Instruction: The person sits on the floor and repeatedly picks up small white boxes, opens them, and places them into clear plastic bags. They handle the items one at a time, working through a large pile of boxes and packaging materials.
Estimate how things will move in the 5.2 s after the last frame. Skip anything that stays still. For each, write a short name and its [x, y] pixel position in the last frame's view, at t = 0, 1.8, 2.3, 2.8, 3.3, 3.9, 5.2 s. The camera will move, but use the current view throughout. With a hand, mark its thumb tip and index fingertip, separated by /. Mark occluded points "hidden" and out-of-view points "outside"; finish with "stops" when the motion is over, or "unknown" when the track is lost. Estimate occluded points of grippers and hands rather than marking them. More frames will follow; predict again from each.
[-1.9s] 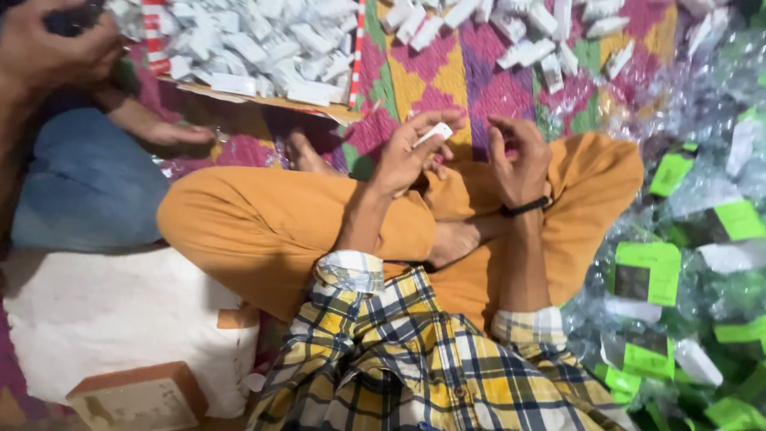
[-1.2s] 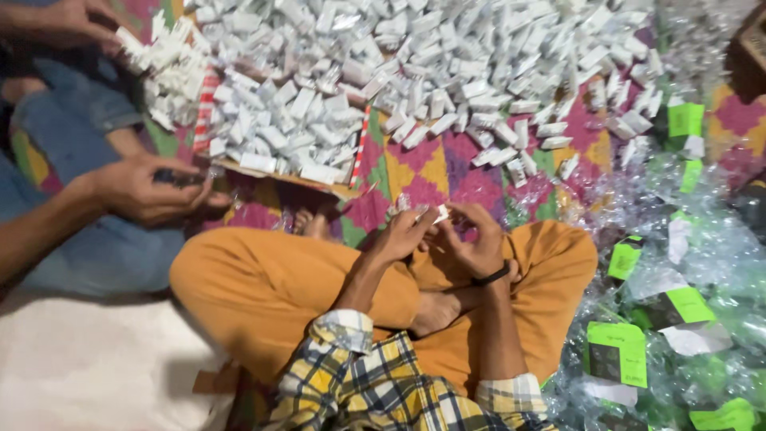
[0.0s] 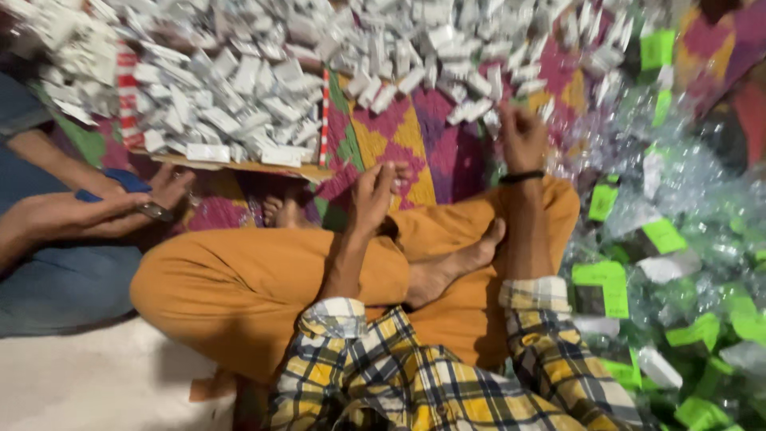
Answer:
small white box-shaped piece: hidden hidden hidden [293, 147] [311, 162] [401, 167] [379, 166]
left hand: [391, 161]/[405, 165] [379, 167]/[387, 164] [309, 150]/[292, 137] [304, 153]/[273, 141] [297, 143]/[310, 139] [385, 151]/[410, 152] [365, 149]/[380, 154]

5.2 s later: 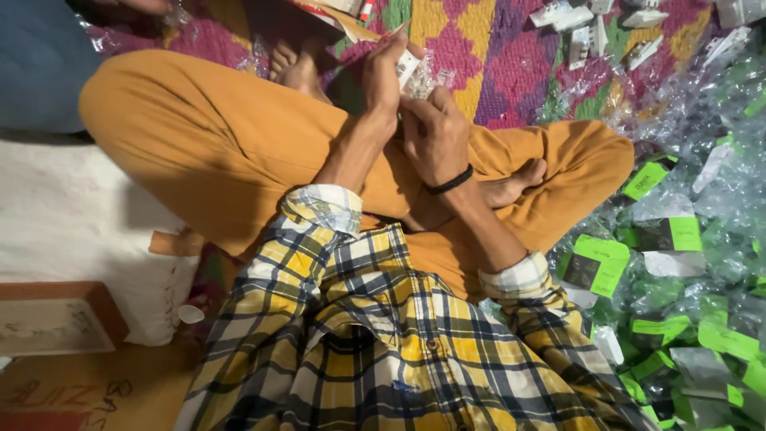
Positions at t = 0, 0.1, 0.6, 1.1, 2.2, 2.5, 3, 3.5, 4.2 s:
small white box-shaped piece: [407, 67] [407, 69] [418, 86] [419, 102] [458, 70] [454, 64] [455, 52] [462, 66] [441, 82]
left hand: [398, 39]/[414, 52] [402, 38]/[417, 53] [430, 57]/[439, 51] [440, 75]/[461, 74] [466, 76]/[477, 44] [457, 69]/[475, 37] [456, 48]/[471, 23] [459, 54]/[475, 35] [452, 55]/[459, 47]
right hand: [409, 108]/[404, 95] [409, 112]/[406, 99] [450, 84]/[439, 73] [436, 110]/[436, 93] [491, 51]/[494, 57] [494, 48]/[496, 52] [463, 66]/[473, 47] [474, 58]/[476, 66] [458, 67]/[479, 52]

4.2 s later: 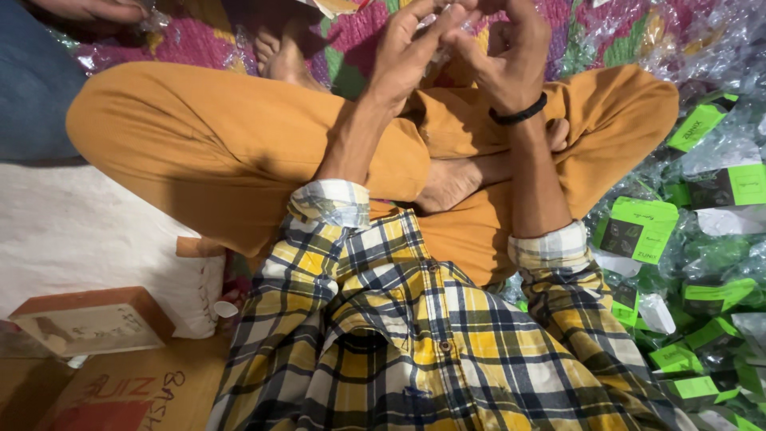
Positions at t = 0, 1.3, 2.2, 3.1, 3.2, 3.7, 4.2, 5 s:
small white box-shaped piece: [440, 48] [429, 27] [448, 52] hidden hidden hidden hidden hidden
small white box-shaped piece: hidden hidden hidden hidden hidden hidden outside [445, 16]
left hand: [448, 15]/[457, 5] [431, 45]/outside [463, 44]/[464, 28] outside outside outside outside outside
right hand: [457, 28]/[479, 6] outside [482, 49]/[484, 20] outside outside outside [525, 16]/[528, 1] [479, 16]/outside

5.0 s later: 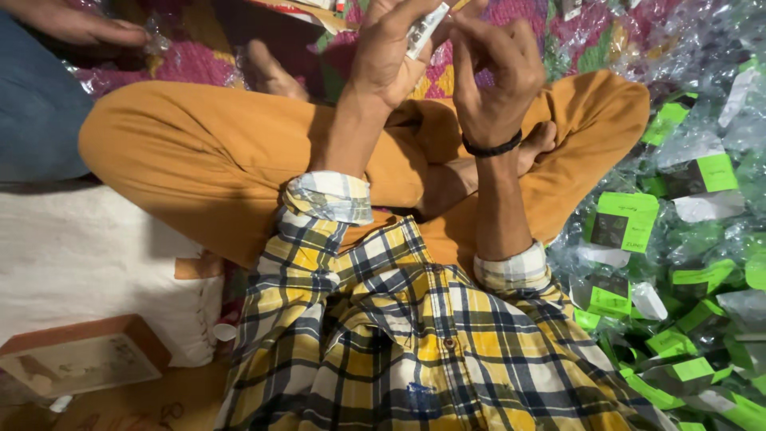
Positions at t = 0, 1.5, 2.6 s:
small white box-shaped piece: [426, 30] [450, 35] [455, 47]
left hand: outside [443, 4]/[463, 18] [454, 30]/outside
right hand: [458, 32]/[464, 16] [457, 45]/[467, 35] [461, 54]/[474, 43]

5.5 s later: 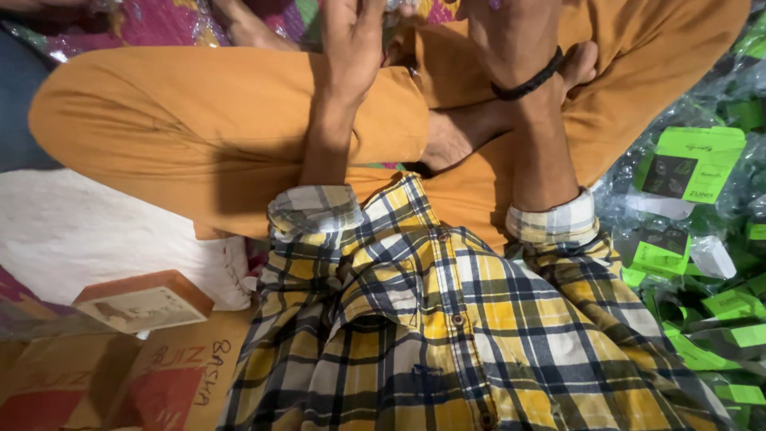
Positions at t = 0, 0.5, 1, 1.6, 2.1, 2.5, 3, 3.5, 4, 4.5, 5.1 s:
small white box-shaped piece: hidden hidden hidden [385, 18] outside [421, 3] outside outside outside stops

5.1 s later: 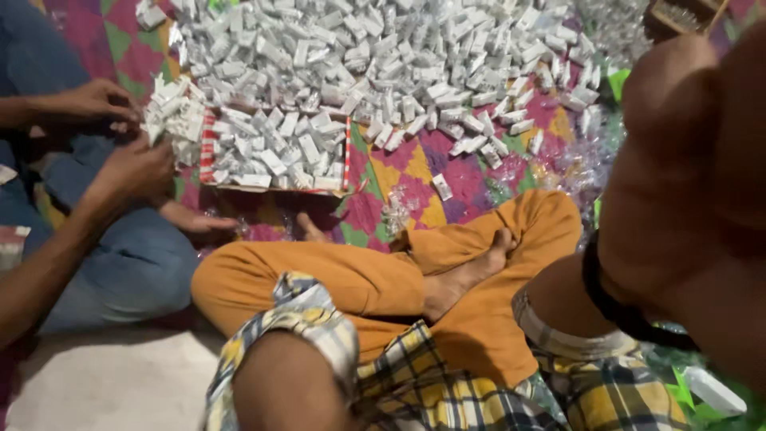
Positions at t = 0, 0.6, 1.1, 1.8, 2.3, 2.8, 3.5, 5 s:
small white box-shaped piece: [442, 187] [442, 187] [442, 187] [442, 187] [442, 187] [436, 192] [408, 208] [418, 207]
left hand: [165, 187]/[162, 175] [175, 194]/[176, 183] [190, 270]/[216, 264] [160, 245]/[178, 231] [318, 199]/[323, 187] [401, 212]/[399, 199] [414, 203]/[412, 197] [422, 215]/[424, 200]
right hand: [631, 221]/[630, 119] [668, 280]/[667, 185] outside outside [456, 202]/[458, 199] [430, 199]/[436, 183] [420, 209]/[422, 202] [426, 201]/[425, 200]

